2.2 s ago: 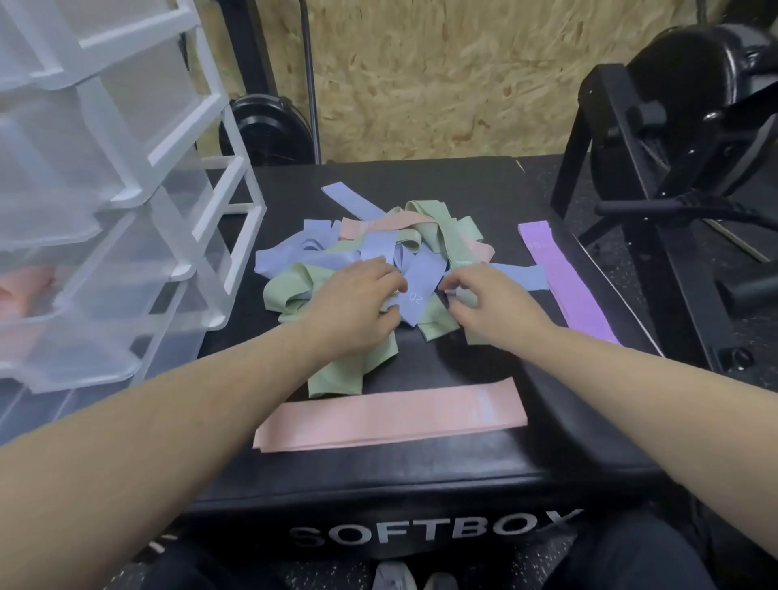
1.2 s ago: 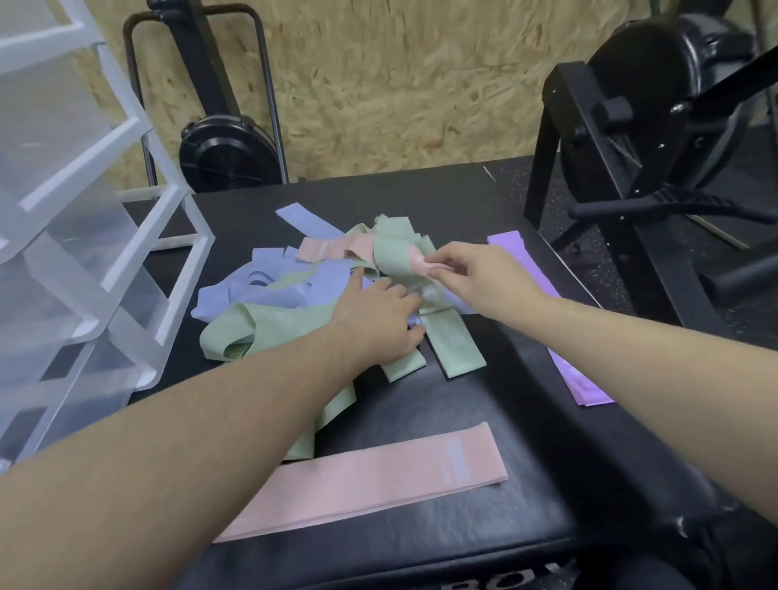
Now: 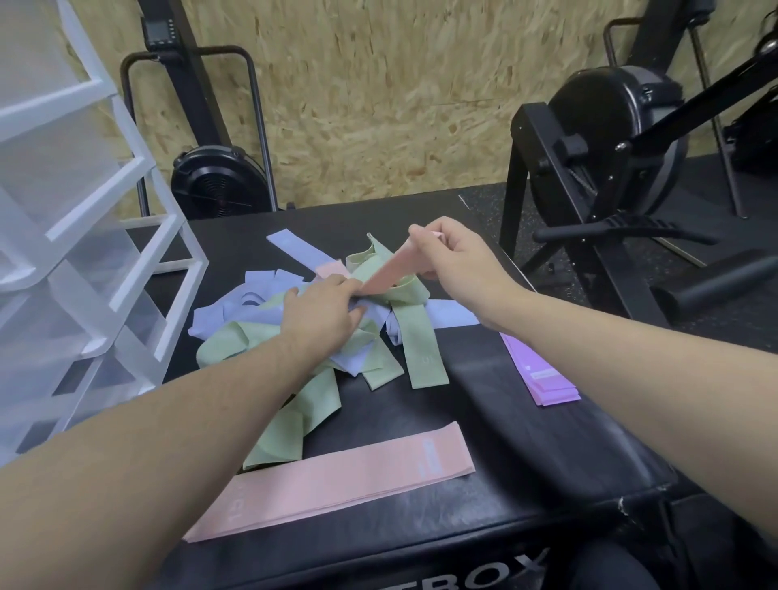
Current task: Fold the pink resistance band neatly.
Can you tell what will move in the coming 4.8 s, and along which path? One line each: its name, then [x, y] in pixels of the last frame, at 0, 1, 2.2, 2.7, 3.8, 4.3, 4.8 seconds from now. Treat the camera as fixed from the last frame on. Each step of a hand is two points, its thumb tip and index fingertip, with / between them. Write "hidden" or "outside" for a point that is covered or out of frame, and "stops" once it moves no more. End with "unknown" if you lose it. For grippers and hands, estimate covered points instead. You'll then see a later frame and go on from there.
pink resistance band: [389, 273] [347, 290] [323, 520] [338, 494] [325, 501] stops
left hand: [359, 300]/[358, 296] [330, 286]/[331, 290] [185, 529]/[193, 516] [240, 552]/[239, 513] [201, 536]/[213, 521] outside outside
right hand: [410, 229]/[413, 251] [420, 317]/[436, 308] [457, 471]/[438, 479] [452, 493]/[445, 474] [435, 472]/[416, 436] [202, 499]/[176, 466] outside

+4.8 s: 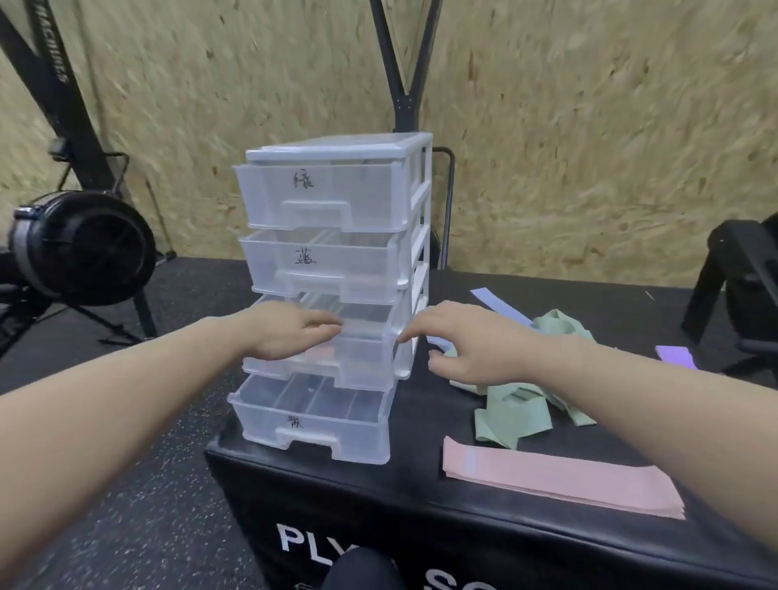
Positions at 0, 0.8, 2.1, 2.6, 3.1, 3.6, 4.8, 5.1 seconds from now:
pink resistance band: [304, 354] [304, 360] [556, 375] [624, 402] [610, 403] [573, 400] [510, 462] [517, 462]
left hand: [336, 326]/[341, 322] [344, 322]/[344, 316] [579, 354]/[620, 285] [629, 354]/[624, 310] [659, 347]/[659, 345] [529, 365]/[547, 342] [458, 468]/[447, 441] [465, 465]/[464, 458]
right hand: [436, 355]/[401, 343] [398, 334]/[371, 330] [605, 306]/[596, 313] [677, 390]/[661, 396] [646, 436]/[699, 419] [674, 470]/[676, 446] [629, 510]/[611, 479] [630, 511]/[613, 482]

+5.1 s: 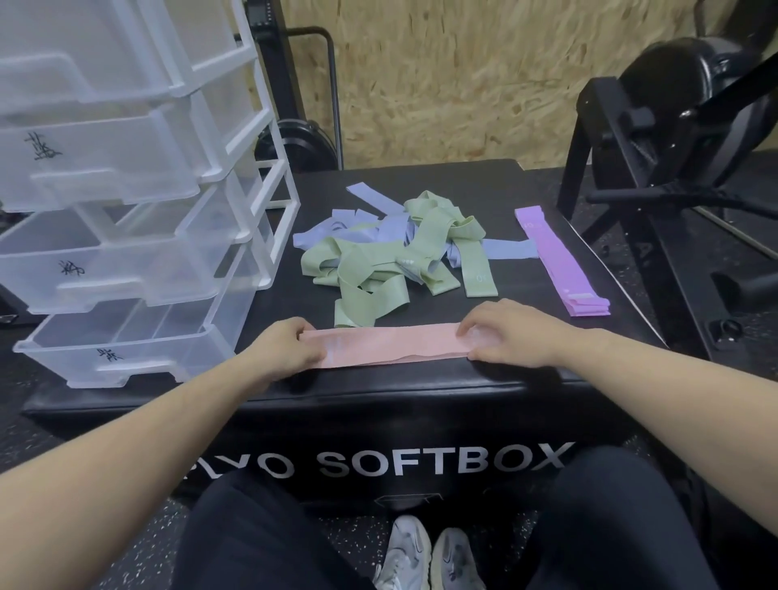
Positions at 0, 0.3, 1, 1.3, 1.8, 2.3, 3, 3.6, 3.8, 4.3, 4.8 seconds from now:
stack of pink resistance bands: [395, 347] [407, 340] [593, 357] [591, 332] [561, 319] [542, 300] [518, 265] [515, 255] [515, 255] [525, 249] [521, 246]
blue resistance band: [504, 249] [504, 249] [504, 249] [504, 249] [504, 249] [490, 246] [471, 241] [480, 241] [494, 228] stops
left hand: [317, 353]/[317, 347] [344, 319]/[352, 315] [544, 171]/[581, 84] [548, 218]/[581, 158] [506, 208]/[507, 220] [494, 246]/[498, 248] [450, 243]/[457, 241] [465, 248]/[461, 253] [486, 260]/[491, 258] [505, 277]/[504, 276] [508, 268]/[497, 264]
right hand: [468, 355]/[457, 335] [454, 342]/[440, 309] [572, 167]/[566, 162] [576, 206]/[565, 202] [552, 227]/[545, 232] [531, 218]/[526, 220] [499, 196]/[501, 201] [529, 215]/[525, 210] [540, 240]/[534, 238] [558, 296]/[542, 290] [519, 293]/[518, 292]

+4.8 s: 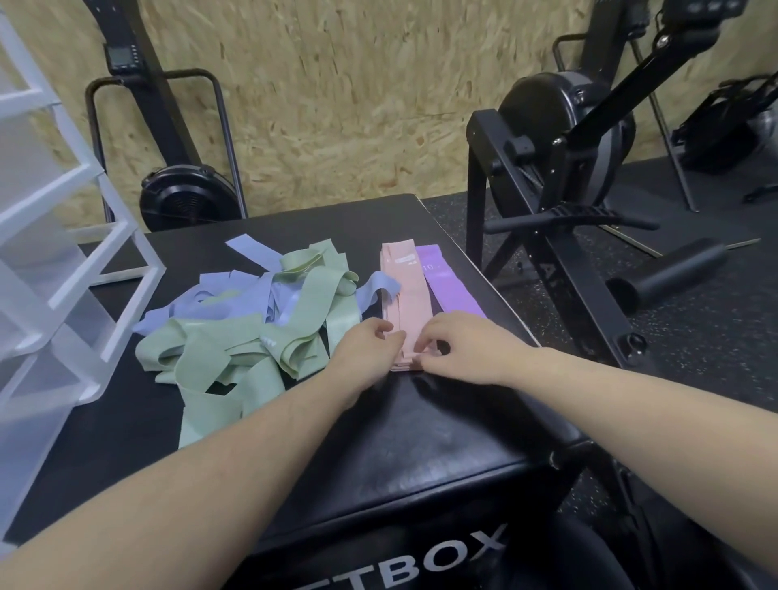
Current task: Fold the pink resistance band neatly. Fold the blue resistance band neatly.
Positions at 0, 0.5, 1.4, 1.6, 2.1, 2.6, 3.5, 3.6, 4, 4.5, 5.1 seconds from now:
stack of pink resistance bands: [408, 304] [409, 301] [415, 298] [419, 299] [375, 366] stops
blue resistance band: [374, 287] [374, 287] [374, 287] [374, 287] [374, 287] [330, 310] [291, 313] [288, 315] [283, 364] [275, 479] [271, 481]
pile of green and blue bands: [255, 326] [255, 326] [255, 326] [255, 326] [255, 315] [230, 311] [217, 334] stops
left hand: [401, 329]/[392, 322] [403, 333]/[398, 315] [425, 339]/[417, 318] [426, 341]/[420, 320] [370, 311]/[365, 301] [287, 323]/[298, 323] [309, 324]/[316, 312] [297, 322]/[313, 319] [226, 380]/[254, 360] [226, 495]/[243, 447] [199, 518]/[205, 479]
right hand: [416, 358]/[417, 356] [426, 311]/[426, 338] [440, 345]/[432, 334] [452, 351]/[441, 344] [423, 313]/[416, 315] [364, 316]/[347, 295] [317, 288]/[322, 282] [322, 281]/[325, 274] [371, 339]/[343, 342] [360, 443]/[346, 428] [375, 460]/[368, 431]

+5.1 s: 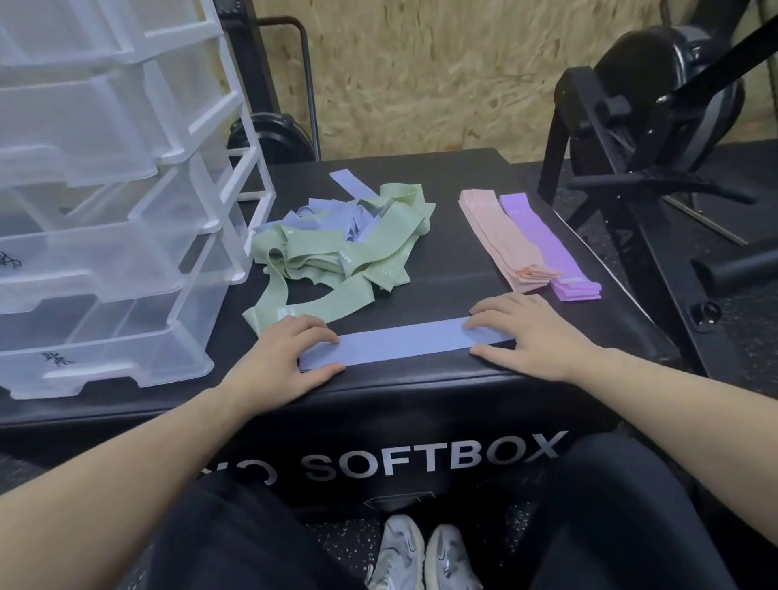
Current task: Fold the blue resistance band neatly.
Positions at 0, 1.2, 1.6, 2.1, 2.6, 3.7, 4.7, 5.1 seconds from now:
blue resistance band: hidden [353, 227] [354, 248] [338, 246] [323, 271] [333, 220] [394, 251] [396, 250]
left hand: [340, 365]/[337, 344] [307, 310]/[311, 298] [306, 310]/[310, 296] [304, 310]/[309, 290] [327, 310]/[317, 281] [299, 210]/[299, 217] [334, 184]/[340, 187] [348, 193]/[355, 186]
right hand: [475, 345]/[465, 329] [350, 262]/[343, 257] [349, 278]/[349, 237] [341, 255]/[339, 260] [328, 272]/[327, 272] [359, 232]/[365, 238] [418, 217]/[418, 233] [394, 289]/[425, 235]

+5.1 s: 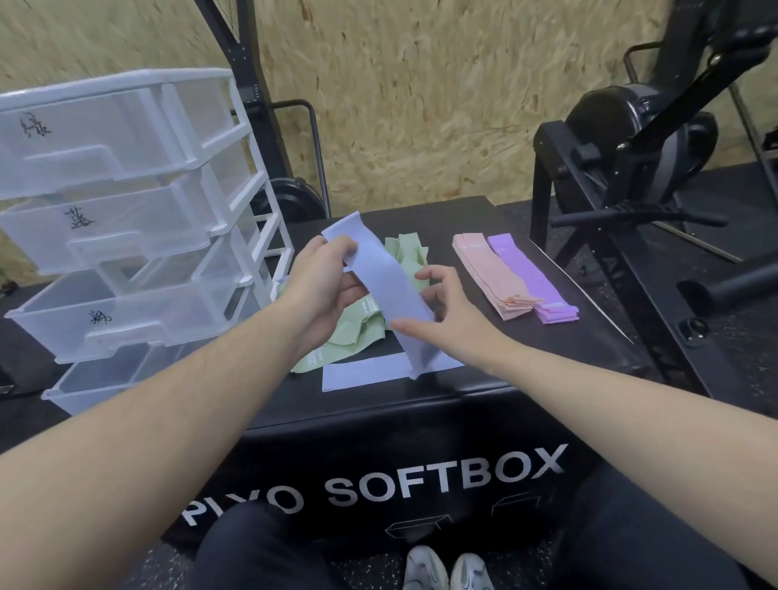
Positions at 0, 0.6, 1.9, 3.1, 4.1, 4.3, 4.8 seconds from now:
blue resistance band: [391, 290] [388, 301] [408, 361] [396, 353] stops
blue resistance band: hidden hidden [343, 274] [343, 274] [325, 285] [325, 278] [338, 262]
left hand: [353, 250]/[358, 244] [326, 282]/[326, 279] [347, 392]/[343, 380] [335, 330]/[336, 326] [338, 302]/[320, 283] [341, 298]/[320, 278] [342, 261]/[338, 259]
right hand: [391, 319]/[413, 277] [409, 329]/[416, 330] [475, 366]/[470, 350] [440, 334]/[428, 322] [334, 277]/[331, 280] [336, 275]/[334, 277] [340, 259]/[346, 251]

